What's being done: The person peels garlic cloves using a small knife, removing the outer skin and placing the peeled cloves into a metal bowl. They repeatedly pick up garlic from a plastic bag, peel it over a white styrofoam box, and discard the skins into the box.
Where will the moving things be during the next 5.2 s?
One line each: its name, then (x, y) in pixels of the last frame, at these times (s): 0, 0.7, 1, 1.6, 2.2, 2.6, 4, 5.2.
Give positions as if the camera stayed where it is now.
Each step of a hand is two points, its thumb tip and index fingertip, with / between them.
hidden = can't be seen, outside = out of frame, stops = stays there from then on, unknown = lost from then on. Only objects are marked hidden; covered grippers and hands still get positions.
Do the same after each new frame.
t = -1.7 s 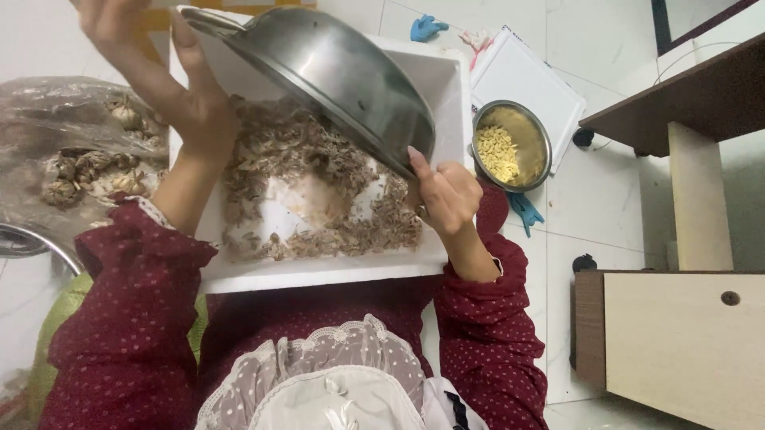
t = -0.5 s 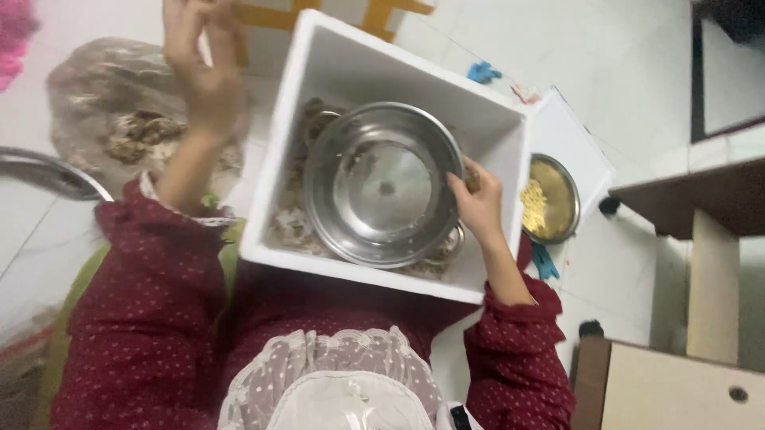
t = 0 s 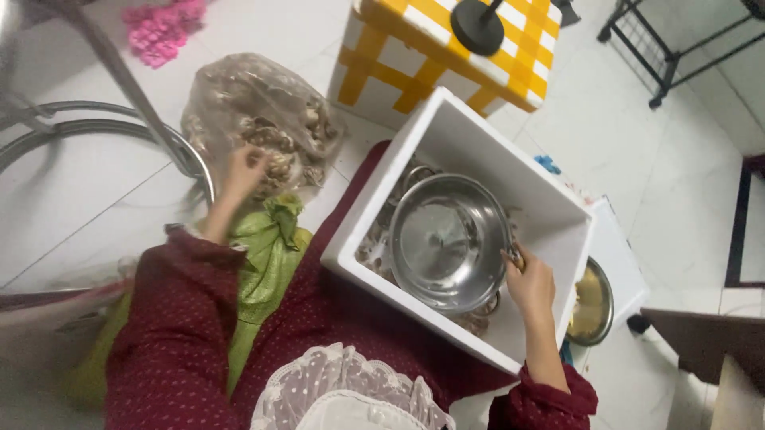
steel pot with two handles: (449, 242) (450, 241) (443, 245) (468, 278) (480, 280) stops
small wooden-handled knife: (515, 256) (514, 256) (516, 256) (534, 274) (537, 270) (523, 275) (533, 276) (528, 239)
garlic bulb: hidden hidden (300, 147) (541, 228) (539, 254) (522, 264) (527, 262) (478, 295)
left hand: (269, 157)/(267, 157) (313, 176)/(321, 173) (309, 159)/(305, 135) (517, 237)/(551, 210) (509, 256)/(534, 235) (502, 273)/(508, 255) (503, 246)/(514, 240) (501, 239)/(506, 231)
right hand: (505, 258)/(514, 248) (499, 255)/(511, 247) (505, 257)/(517, 249) (520, 269)/(524, 255) (519, 253)/(544, 231) (505, 264)/(521, 242) (507, 265)/(523, 245) (508, 228)/(506, 221)

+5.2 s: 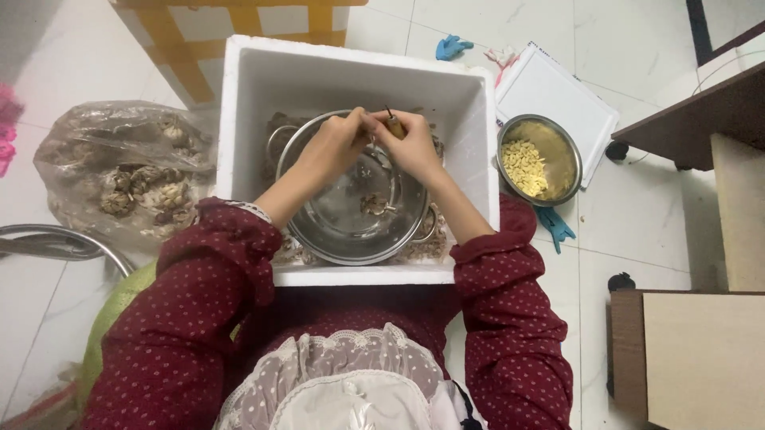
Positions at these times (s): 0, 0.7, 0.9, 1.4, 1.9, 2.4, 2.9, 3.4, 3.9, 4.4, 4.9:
small wooden-handled knife: (394, 124) (405, 119) (407, 122) (421, 116) (395, 131) (401, 131) (384, 140) (383, 124) (367, 125) stops
garlic clove: (365, 121) (373, 124) (370, 132) (370, 119) (374, 121) (378, 121) (365, 139) (355, 123) (353, 120) (353, 119) (355, 125)
left hand: (370, 139)/(367, 129) (372, 139)/(369, 129) (371, 144)/(366, 134) (371, 119)/(369, 110) (369, 113)/(368, 115) (371, 128)/(375, 121) (363, 149)/(373, 137) (352, 130)/(360, 96) (351, 126)/(358, 113) (353, 129)/(358, 118) (352, 131)/(353, 125)
right hand: (369, 124)/(366, 118) (376, 121)/(375, 126) (372, 129)/(376, 127) (387, 116)/(389, 118) (366, 125)/(368, 135) (382, 117)/(378, 132) (377, 139)/(375, 137) (376, 127)/(368, 107) (372, 132)/(358, 98) (371, 130)/(355, 102) (369, 133)/(358, 106)

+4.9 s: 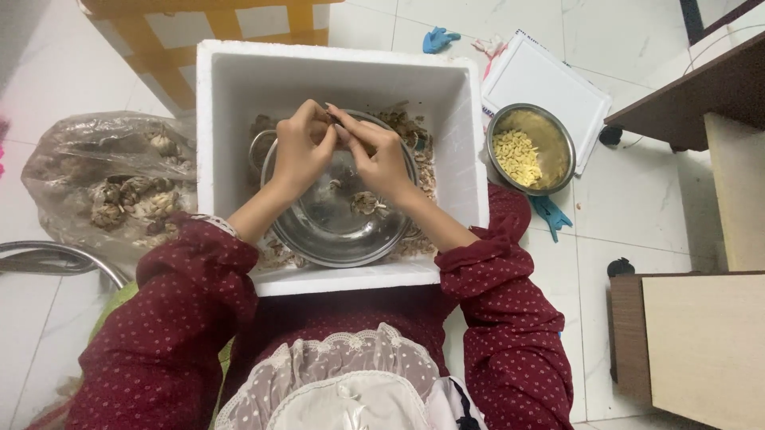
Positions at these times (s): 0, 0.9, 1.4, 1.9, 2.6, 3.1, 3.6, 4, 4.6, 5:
garlic clove: (333, 122) (337, 116) (340, 113) (341, 110) (324, 108) stops
left hand: (331, 129)/(331, 122) (338, 125)/(337, 115) (342, 123)/(343, 111) (346, 119)/(345, 107) (333, 111)/(345, 95) (329, 120)/(332, 82) (325, 117)/(328, 102) (327, 121)/(344, 95) (330, 119)/(328, 99) (332, 119)/(329, 99)
right hand: (347, 129)/(332, 102) (351, 118)/(338, 103) (355, 115)/(342, 99) (360, 113)/(349, 94) (358, 116)/(345, 84) (349, 129)/(332, 100) (351, 128)/(335, 100) (345, 132)/(329, 103) stops

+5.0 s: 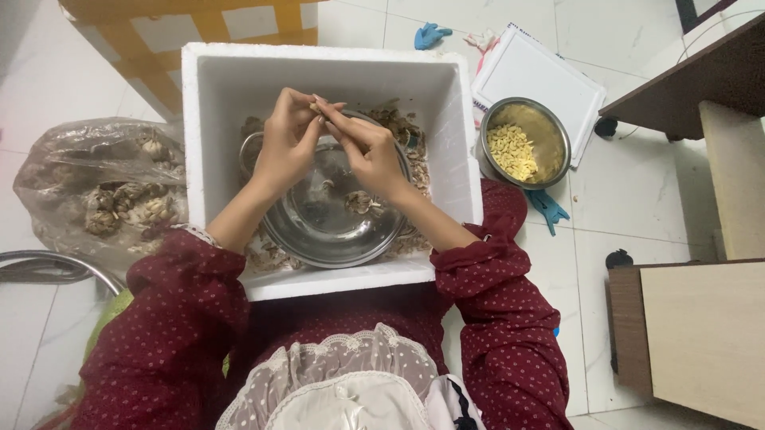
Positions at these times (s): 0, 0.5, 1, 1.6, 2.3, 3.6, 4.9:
left hand: (322, 117)/(319, 98) (328, 115)/(323, 97) (321, 103)/(317, 121) (314, 101)/(320, 119) (312, 99)/(317, 117) (313, 100)/(321, 110) (314, 106)/(319, 115)

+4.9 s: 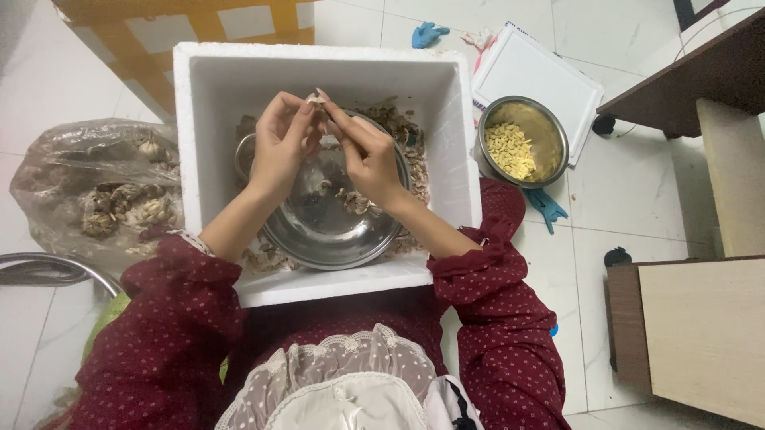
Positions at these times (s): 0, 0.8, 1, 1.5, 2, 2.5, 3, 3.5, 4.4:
garlic clove: (316, 102) (312, 102) (317, 102) (322, 103) (324, 105) (322, 102) (323, 105) (317, 122) (312, 121)
left hand: (309, 102)/(314, 112) (308, 102)/(312, 114) (311, 102)/(315, 115) (315, 104)/(322, 112) (315, 105)/(327, 112) (315, 104)/(323, 106) (315, 103)/(329, 108) (316, 129)/(322, 112) (317, 119)/(321, 108)

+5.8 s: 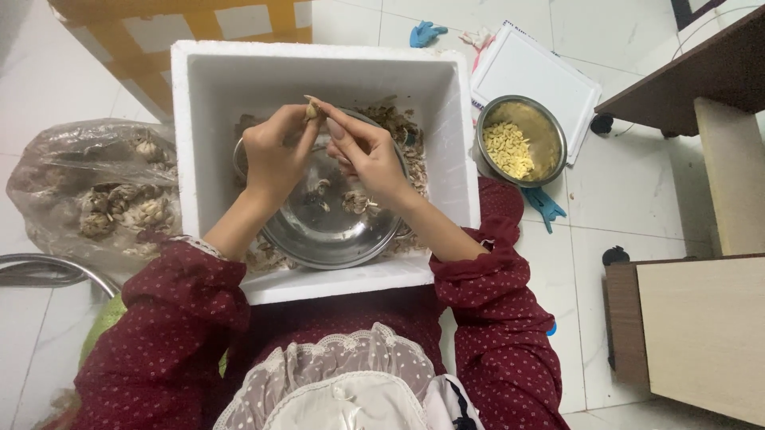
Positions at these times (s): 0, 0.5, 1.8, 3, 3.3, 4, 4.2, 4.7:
small wooden-handled knife: (325, 121) (327, 124) (345, 100) (370, 128) (358, 136) (361, 132) (362, 128) (340, 119)
garlic clove: (311, 111) (312, 113) (309, 107) (337, 145) (328, 139) (335, 125) (331, 123) (315, 109)
left hand: (318, 115)/(317, 113) (317, 119)/(318, 115) (315, 118)/(321, 109) (328, 156)/(337, 142) (326, 155)/(331, 146) (338, 140)/(337, 116) (329, 134)/(333, 110) (318, 119)/(318, 90)
right hand: (336, 123)/(319, 102) (329, 128)/(313, 98) (357, 106)/(343, 82) (347, 127)/(348, 122) (336, 140)/(340, 136) (336, 131)/(339, 139) (336, 127)/(338, 125) (343, 128)/(331, 85)

